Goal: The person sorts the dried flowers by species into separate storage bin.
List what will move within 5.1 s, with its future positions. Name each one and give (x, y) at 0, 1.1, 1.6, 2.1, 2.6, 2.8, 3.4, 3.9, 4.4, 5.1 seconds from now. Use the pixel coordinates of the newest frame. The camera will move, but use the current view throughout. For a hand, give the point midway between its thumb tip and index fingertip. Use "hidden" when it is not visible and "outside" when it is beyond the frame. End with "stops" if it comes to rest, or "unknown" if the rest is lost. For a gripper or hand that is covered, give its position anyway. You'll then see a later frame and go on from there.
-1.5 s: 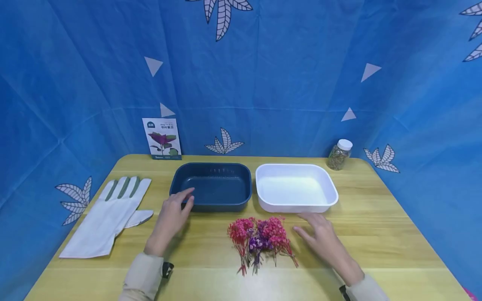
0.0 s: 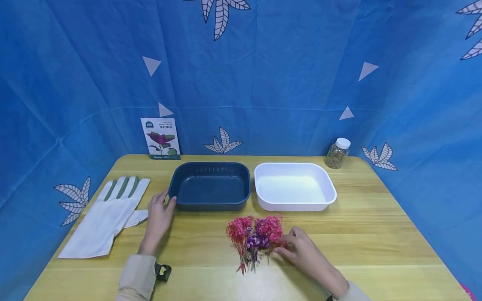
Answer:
small pink dried flower sprig: (270, 228) (269, 229) (270, 227) (272, 226) (273, 224) (272, 219) (255, 195) (234, 175) (220, 183) (217, 181)
right hand: (277, 246) (273, 248) (276, 245) (279, 243) (282, 235) (279, 229) (261, 212) (240, 190) (232, 182) (242, 185)

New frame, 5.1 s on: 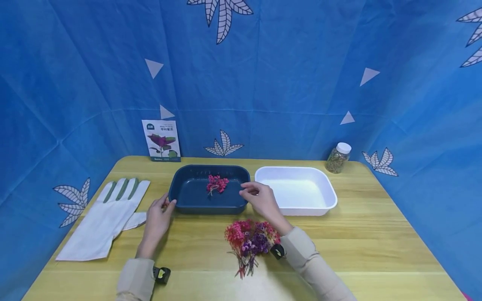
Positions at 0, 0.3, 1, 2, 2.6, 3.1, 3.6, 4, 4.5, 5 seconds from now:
slender pink dried flower sprig: (272, 232) (272, 232) (272, 232) (272, 232) (272, 232) (278, 232) (283, 225) (280, 213) (266, 195) (243, 183)
right hand: (242, 188) (252, 193) (279, 218) (287, 238) (284, 244) (286, 247) (291, 241) (289, 231) (274, 214) (252, 198)

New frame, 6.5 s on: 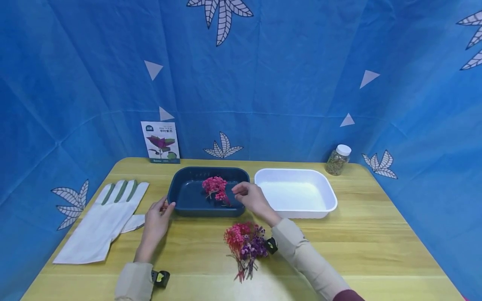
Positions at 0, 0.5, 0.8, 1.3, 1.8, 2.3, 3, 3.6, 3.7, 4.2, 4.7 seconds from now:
right hand: (236, 193) (243, 195) (246, 201) (249, 222) (246, 245) (242, 259) (238, 269) (240, 271) (238, 274) (237, 275) (240, 271)

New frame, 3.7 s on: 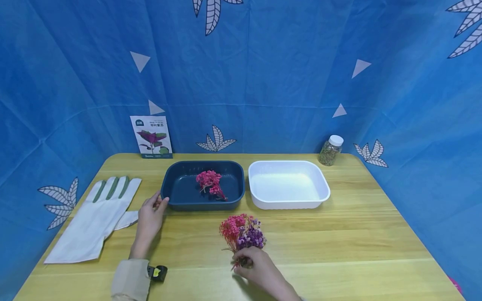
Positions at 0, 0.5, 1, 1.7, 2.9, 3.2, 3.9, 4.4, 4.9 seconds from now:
large pink dried flower bunch: (232, 230) (232, 230) (232, 229) (233, 230) (232, 229) (221, 232) (211, 237) (215, 233) (220, 223)
right hand: (235, 265) (234, 266) (236, 262) (239, 260) (238, 263) (240, 261) (239, 261) (242, 256) (247, 248)

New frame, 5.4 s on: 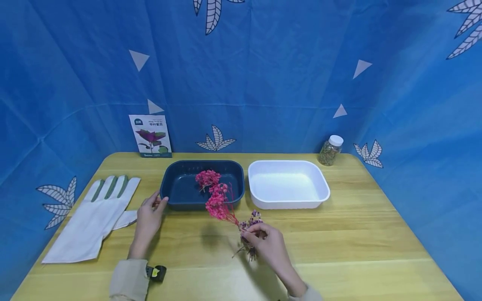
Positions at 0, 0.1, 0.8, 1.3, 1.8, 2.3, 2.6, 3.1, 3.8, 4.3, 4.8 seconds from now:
large pink dried flower bunch: (219, 206) (218, 202) (203, 182) (197, 179) (189, 190) stops
left hand: (165, 192) (165, 192) (165, 192) (165, 192) (165, 193) (165, 192) (165, 193) (165, 192) (165, 192) (171, 188) (214, 202)
right hand: (245, 233) (244, 230) (223, 206) (212, 197) (208, 195) (211, 194) (220, 194) (247, 189) (303, 187) (328, 190) (332, 192)

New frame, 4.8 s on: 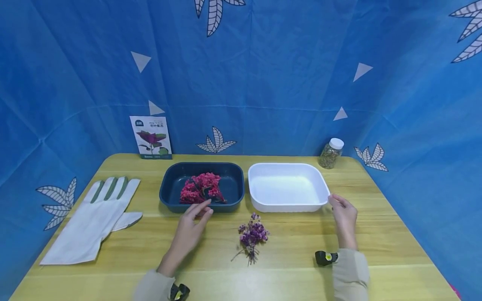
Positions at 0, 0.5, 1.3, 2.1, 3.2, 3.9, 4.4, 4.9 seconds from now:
purple dried flower sprig: (246, 233) (246, 233) (246, 233) (245, 234) (246, 229) (256, 193) (266, 186) (267, 192)
left hand: (213, 204) (235, 225) (245, 234) (248, 236) (248, 227) (261, 191) (270, 183) (270, 179)

